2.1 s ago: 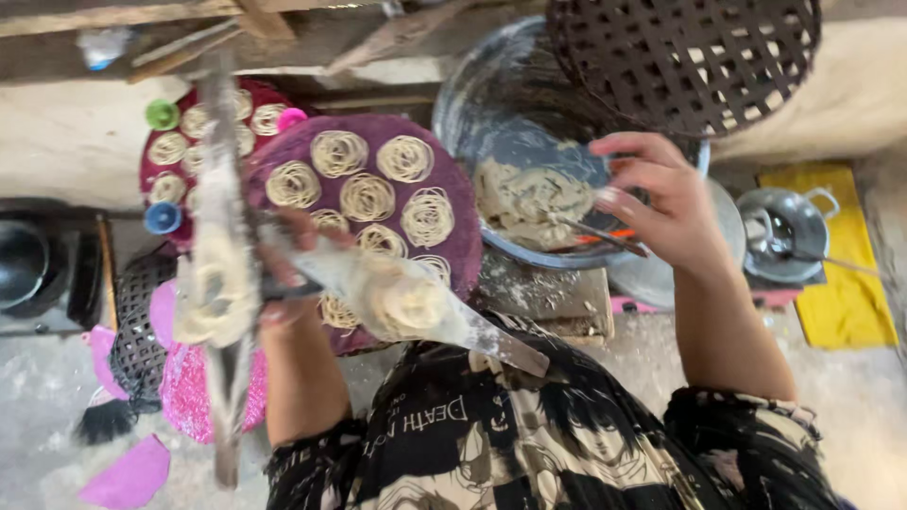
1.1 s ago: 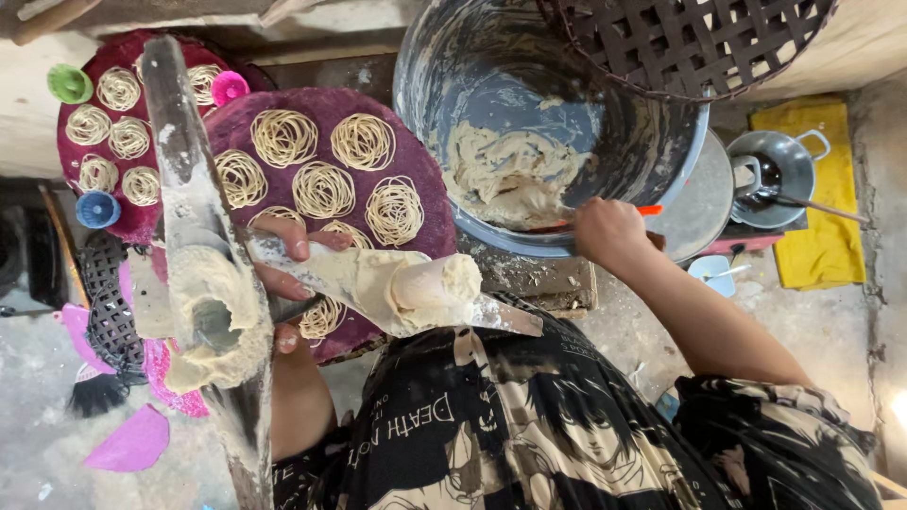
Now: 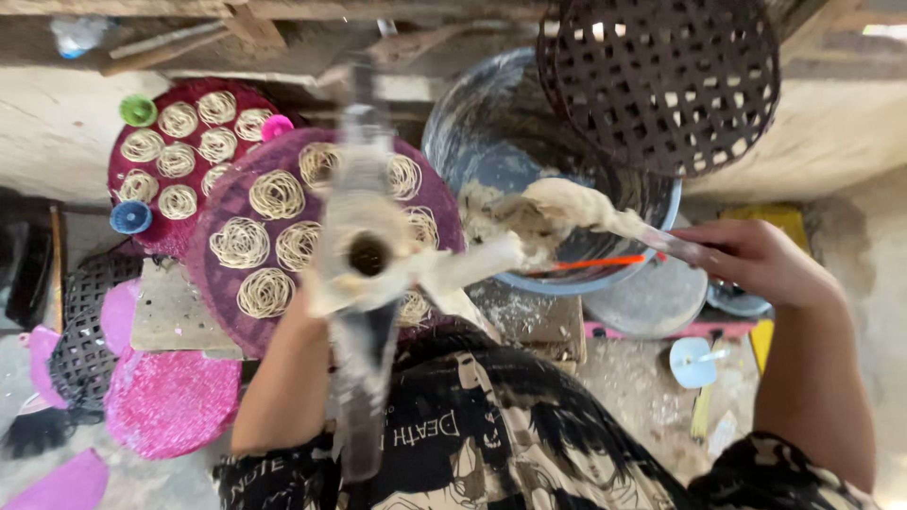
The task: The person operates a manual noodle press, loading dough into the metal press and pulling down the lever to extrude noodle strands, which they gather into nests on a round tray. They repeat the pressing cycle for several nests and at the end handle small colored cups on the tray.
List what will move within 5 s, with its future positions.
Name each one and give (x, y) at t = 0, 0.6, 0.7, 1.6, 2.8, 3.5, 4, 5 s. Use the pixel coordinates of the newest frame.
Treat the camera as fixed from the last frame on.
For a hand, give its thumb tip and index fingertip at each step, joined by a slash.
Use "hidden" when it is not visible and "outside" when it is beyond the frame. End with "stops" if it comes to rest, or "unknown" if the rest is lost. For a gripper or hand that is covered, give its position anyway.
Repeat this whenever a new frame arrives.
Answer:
noodle press barrel with wooden handles: (366, 258) (528, 214) (522, 217) (529, 191) (482, 174) (514, 200) (514, 168) (507, 164)
noodle press plunger with wooden handles: (456, 272) (503, 258) (499, 266) (514, 248) (529, 236) (541, 241) (555, 221) (541, 229)
wooden dough spatula: (631, 227) (673, 223) (666, 231) (663, 209) (602, 210) (647, 245) (595, 221) (585, 204)
left hand: (382, 300)/(399, 250) (520, 231)/(520, 191) (523, 236)/(520, 196) (525, 211)/(520, 176) (469, 155)/(487, 137) (510, 220)/(507, 191) (511, 179)/(503, 155) (515, 175)/(507, 148)
right hand: (693, 261)/(678, 242) (640, 226)/(603, 194) (624, 244)/(581, 212) (738, 247)/(735, 193) (639, 234)/(640, 203) (597, 245)/(562, 219) (625, 248)/(628, 224) (611, 226)/(616, 207)

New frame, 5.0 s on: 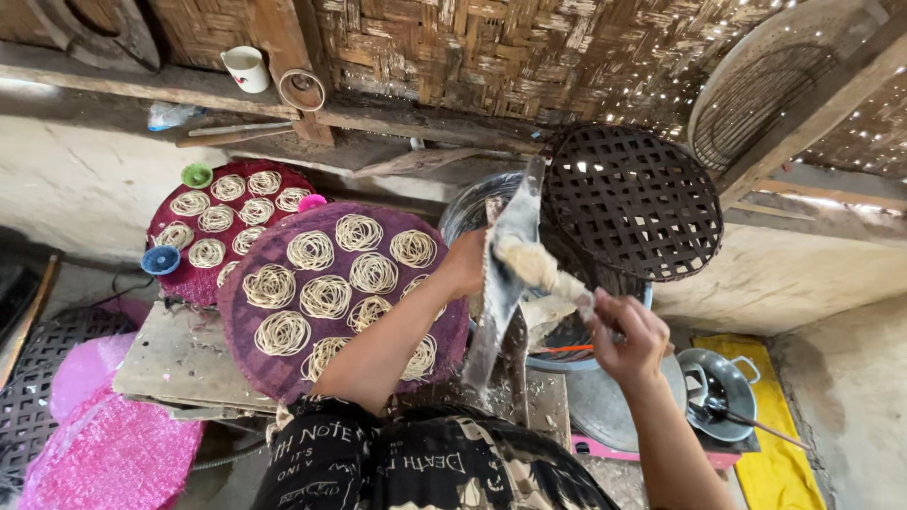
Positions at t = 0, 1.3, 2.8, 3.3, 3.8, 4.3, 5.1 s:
noodle press barrel with wooden handles: (507, 255) (522, 274) (357, 202) (426, 285) (387, 294) (253, 283) (424, 323)
noodle press plunger with wooden handles: (533, 315) (533, 324) (449, 306) (508, 246) (458, 209) (466, 284) (541, 287)
wooden dough spatula: (574, 290) (655, 272) (575, 367) (548, 339) (587, 302) hidden hidden
left hand: (514, 264)/(507, 243) (525, 290)/(533, 254) (364, 253)/(379, 238) (460, 281)/(457, 222) (421, 274)/(408, 232) (337, 271)/(332, 234) (428, 343)/(416, 309)
right hand: (596, 312)/(600, 295) (691, 296)/(684, 273) (603, 384)/(604, 358) (565, 370)/(565, 352) (604, 336)/(606, 320) (553, 330)/(497, 331) (549, 342)/(568, 262)

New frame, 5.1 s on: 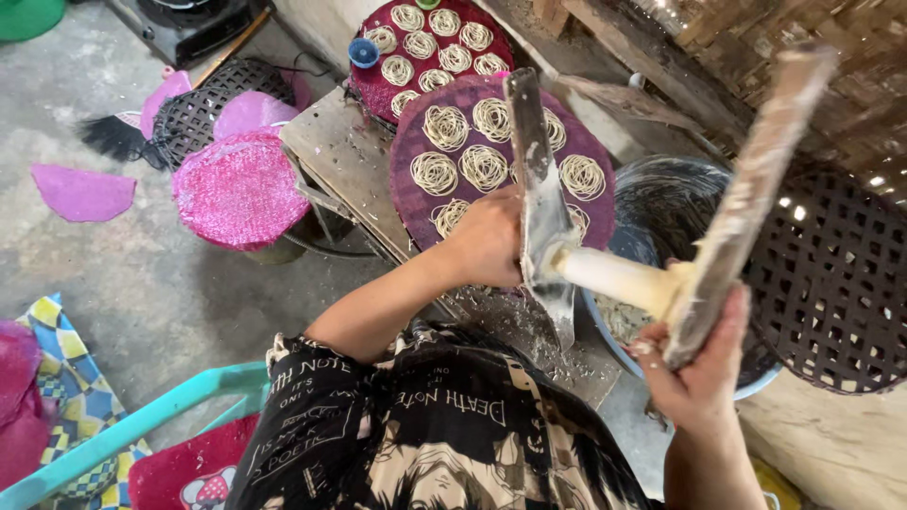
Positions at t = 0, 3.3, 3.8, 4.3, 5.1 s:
noodle press barrel with wooden handles: (548, 248) hidden (771, 418) (780, 365) (693, 305)
noodle press plunger with wooden handles: (687, 290) hidden outside (795, 441) (743, 364)
round crimson-pink mesh liner: (241, 190) (185, 17) hidden hidden (500, 197)
left hand: (539, 267)/(551, 231) (262, 13)/(246, 12) unknown
right hand: (649, 342)/(744, 285) (687, 394)/(798, 364) outside/(749, 468) (728, 467)/(757, 404) (665, 427)/(693, 344)

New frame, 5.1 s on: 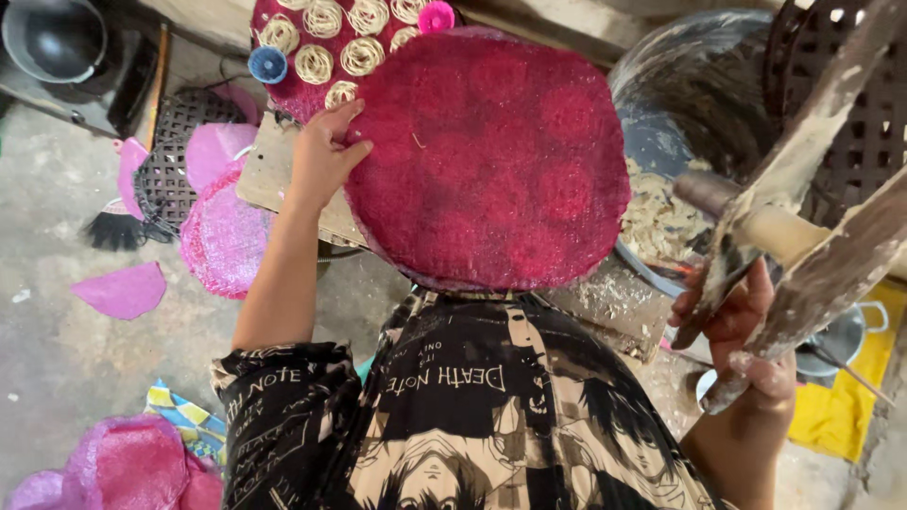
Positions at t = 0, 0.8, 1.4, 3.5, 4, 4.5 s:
noodle press barrel with wooden handles: (744, 215) (635, 307) (604, 249) (492, 217) (488, 233) (461, 235)
noodle press plunger with wooden handles: (822, 269) (793, 309) (681, 246) (544, 203) (543, 230) (518, 241)
left hand: (370, 146)/(358, 100) (632, 110)/(710, 27) (529, 15)/(595, 39) (369, 4)/(435, 35) (341, 20)/(389, 59) (301, 30)/(360, 67)
right hand: (744, 365)/(755, 257) (726, 369)/(652, 366) (735, 365)/(670, 303) (612, 287)/(572, 259) (628, 330)/(592, 304) (607, 339)/(575, 311)

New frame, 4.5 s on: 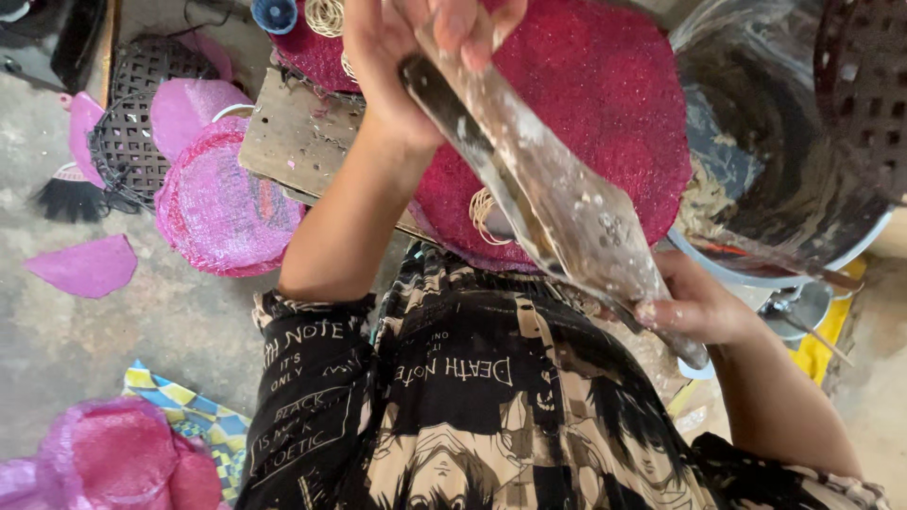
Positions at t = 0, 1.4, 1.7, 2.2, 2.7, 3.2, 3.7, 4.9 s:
noodle press barrel with wooden handles: (517, 213) (568, 134) (596, 144) (564, 176) (674, 163) (663, 168) (677, 171) (691, 124)
noodle press plunger with wooden handles: (581, 220) (624, 137) (652, 152) (608, 182) (731, 158) (707, 166) (718, 168) (740, 97)
left hand: outside/(431, 18) outside outside outside outside outside outside (695, 136)/(716, 52)
right hand: (655, 317)/(612, 289) (684, 225)/(656, 233) (698, 233)/(675, 228) (654, 254)/(631, 259) (781, 242)/(714, 240) (740, 233)/(723, 240) (753, 241)/(739, 226) (731, 214)/(691, 207)

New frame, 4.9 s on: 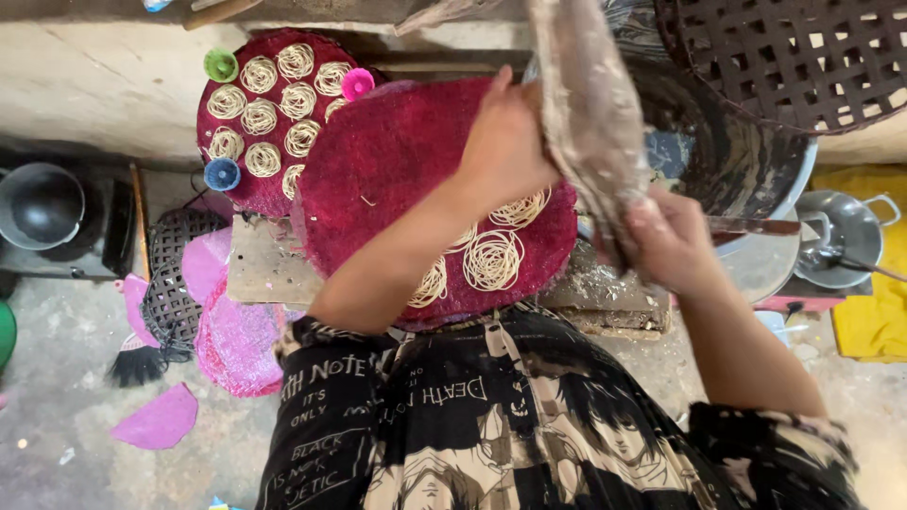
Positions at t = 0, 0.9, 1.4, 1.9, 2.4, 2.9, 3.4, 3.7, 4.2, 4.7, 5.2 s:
noodle press barrel with wooden handles: (567, 142) (460, 204) (346, 229) (283, 226) (296, 218) (315, 220) (341, 229) (532, 197) (603, 165) (620, 160) (634, 152)
noodle press plunger with wooden handles: (595, 106) (820, 277) (629, 163) (507, 196) (499, 190) (521, 200) (553, 234) (591, 235) (643, 213) (645, 207) (655, 202)
wooden dough spatula: (737, 225) (737, 225) (737, 225) (657, 231) (660, 239) (615, 231) (692, 209) (809, 165) (784, 182) (873, 226) (860, 227)
left hand: (574, 150)/(555, 81) (490, 234)/(477, 193) (438, 219)/(443, 162) (338, 248)/(334, 191) (332, 246)/(342, 193) (366, 254)/(368, 189) (390, 279)/(414, 216) (553, 210)/(546, 177) (609, 183)/(614, 146) (616, 176)/(614, 143) (618, 170)/(616, 137)
right hand: (637, 204)/(608, 208) (827, 197)/(861, 143) (721, 234)/(752, 172) (663, 238)/(674, 229) (670, 249)/(666, 249) (606, 249)/(606, 240) (711, 225)/(698, 212) (830, 207)/(818, 170) (818, 199)/(805, 165) (748, 210)/(728, 173) (780, 200)/(746, 173)

